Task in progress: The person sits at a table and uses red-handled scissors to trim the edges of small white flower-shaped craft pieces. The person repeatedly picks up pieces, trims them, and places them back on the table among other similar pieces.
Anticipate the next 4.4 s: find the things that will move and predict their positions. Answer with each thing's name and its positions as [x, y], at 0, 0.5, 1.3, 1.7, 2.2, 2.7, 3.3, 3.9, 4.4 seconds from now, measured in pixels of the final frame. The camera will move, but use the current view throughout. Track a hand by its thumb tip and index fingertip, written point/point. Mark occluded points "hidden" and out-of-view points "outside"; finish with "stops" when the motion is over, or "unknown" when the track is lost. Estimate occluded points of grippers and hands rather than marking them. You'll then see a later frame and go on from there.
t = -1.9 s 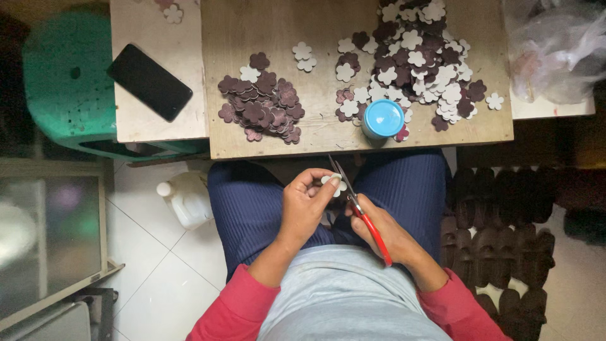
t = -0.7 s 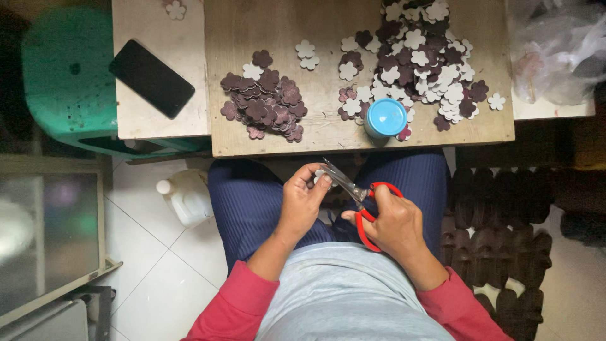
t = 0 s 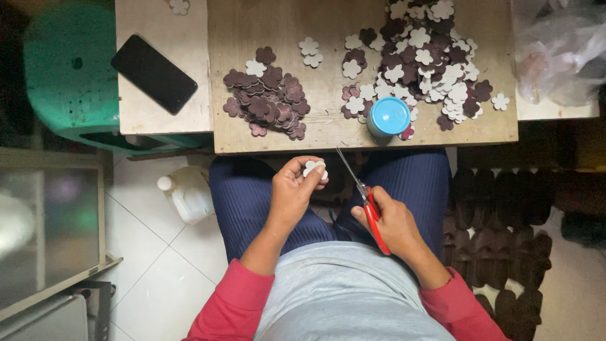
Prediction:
red-handled scissors: [365, 200] [362, 203] [362, 201] [364, 202] [365, 201] [362, 191] [351, 197] stops
white flower piece with brown back: [315, 171] [312, 168] [309, 170] [310, 171] [308, 172] [315, 157] [316, 162] [320, 168] [320, 168]
left hand: [320, 168]/[322, 162] [322, 170]/[320, 153] [319, 172]/[314, 147] [320, 175]/[309, 143] [317, 177]/[309, 148] [313, 160]/[315, 140] [318, 161]/[313, 151] [322, 167]/[317, 156] [323, 168]/[317, 157]
right hand: [354, 211]/[374, 206] [348, 219]/[374, 206] [350, 217]/[377, 205] [354, 221]/[375, 200] [358, 216]/[381, 202] [357, 202]/[350, 199] [346, 212]/[348, 214] [342, 215]/[349, 212] [342, 213]/[351, 213]

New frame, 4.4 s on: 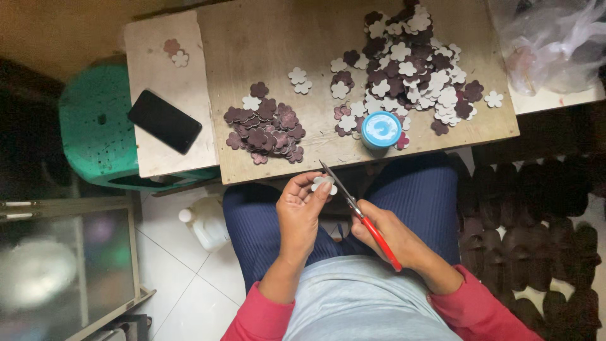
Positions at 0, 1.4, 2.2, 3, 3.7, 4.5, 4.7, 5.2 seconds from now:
right hand: [351, 227]/[361, 226] [350, 229]/[368, 213] [349, 224]/[378, 206] [360, 230]/[370, 230] [358, 230]/[367, 230] [356, 232]/[380, 224] [355, 232]/[379, 219] [357, 230]/[384, 214]

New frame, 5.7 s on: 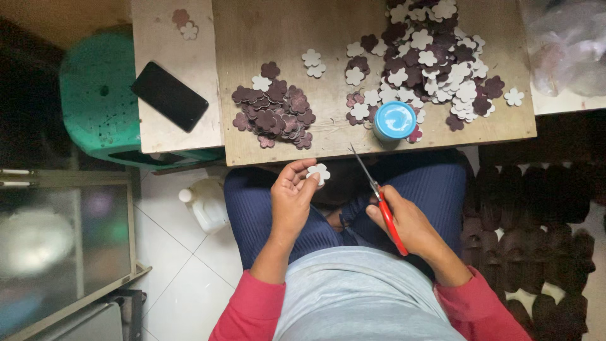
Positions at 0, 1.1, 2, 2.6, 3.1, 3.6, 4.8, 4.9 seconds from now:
red-handled scissors: [380, 198] [367, 199] [363, 208] [364, 212] [364, 205] [366, 200] stops
white flower piece with brown back: [318, 173] [318, 174] [326, 179] [334, 186] [339, 191] [341, 192] [336, 190] [336, 190]
left hand: [316, 176]/[314, 162] [318, 175]/[310, 165] [324, 177]/[319, 169] [332, 186]/[328, 175] [338, 190]/[333, 181] [340, 190]/[337, 178] [336, 189]/[332, 176] [337, 189]/[332, 176]
right hand: [366, 209]/[377, 202] [359, 214]/[378, 210] [356, 228]/[370, 214] [357, 229]/[363, 214] [353, 225]/[370, 202] [351, 224]/[376, 198] stops

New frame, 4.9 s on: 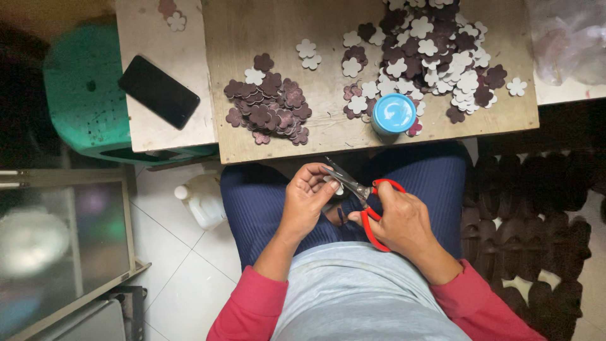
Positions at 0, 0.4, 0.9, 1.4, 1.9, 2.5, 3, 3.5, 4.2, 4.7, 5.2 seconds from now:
red-handled scissors: [365, 195] [376, 192] [367, 201] [364, 207] [364, 206] [388, 140] [400, 113] [409, 121] [388, 145] [375, 192] [379, 189]
white flower piece with brown back: [334, 185] [329, 177] [327, 178] [321, 175] [321, 175] [335, 171] [337, 153] [348, 163] [350, 165] [339, 158] [344, 157]
left hand: [335, 184]/[330, 170] [330, 177]/[323, 164] [327, 175]/[326, 166] [323, 173]/[320, 161] [323, 173]/[319, 161] [332, 172]/[331, 156] [332, 166]/[330, 145] [327, 173]/[335, 165] [344, 166]/[342, 158] [341, 160]/[335, 144] [349, 159]/[343, 144]
right hand: [349, 218]/[377, 193] [363, 200]/[376, 200] [358, 212]/[369, 212] [360, 218]/[362, 219] [357, 217]/[365, 218] [350, 172]/[365, 160] [354, 149]/[372, 134] [373, 151]/[378, 148] [369, 165]/[370, 182] [370, 213]/[363, 198] [370, 206]/[369, 194]

